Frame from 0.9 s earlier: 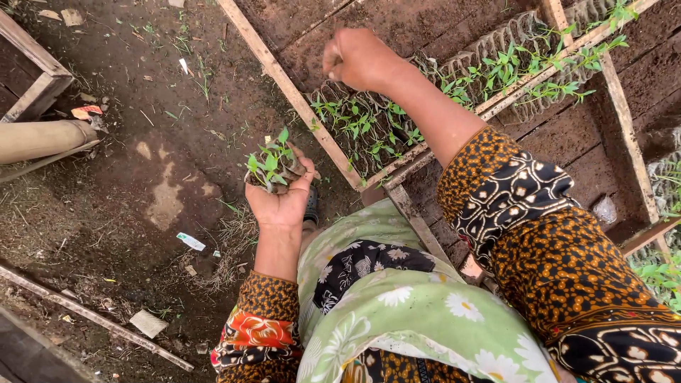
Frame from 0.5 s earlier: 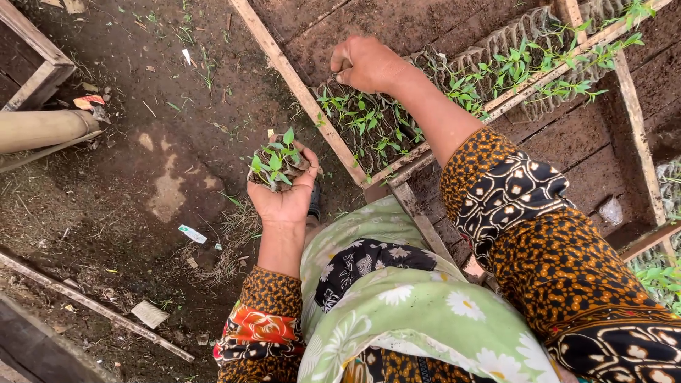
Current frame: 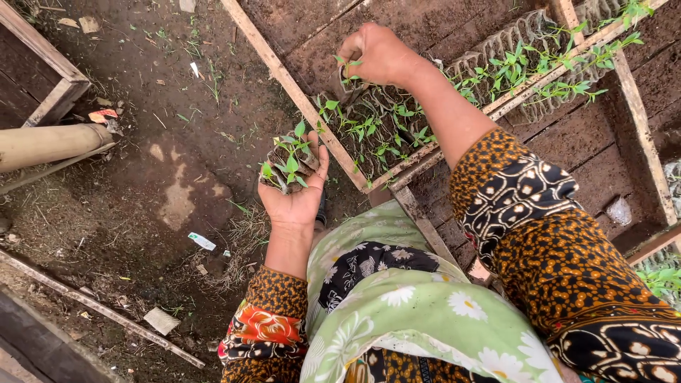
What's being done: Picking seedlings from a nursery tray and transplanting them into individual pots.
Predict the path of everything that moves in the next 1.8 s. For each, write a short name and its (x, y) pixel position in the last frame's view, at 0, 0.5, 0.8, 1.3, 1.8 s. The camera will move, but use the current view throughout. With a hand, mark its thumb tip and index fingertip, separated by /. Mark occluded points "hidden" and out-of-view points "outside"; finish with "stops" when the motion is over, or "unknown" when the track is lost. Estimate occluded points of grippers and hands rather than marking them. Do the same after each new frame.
bunch of seedlings in soil tubes: (291, 164) (357, 136) (399, 151) (444, 212) (484, 213)
single seedling in a soil tube: (349, 77) (397, 121) hidden hidden hidden
left hand: (276, 158)/(289, 138) (321, 122)/(353, 116) (367, 131)/(401, 134) (434, 169)/(444, 182) (479, 152)/(485, 189)
right hand: (345, 75)/(339, 70) (395, 117)/(384, 110) (465, 157)/(425, 130) (475, 236)/(432, 180) (496, 236)/(486, 173)

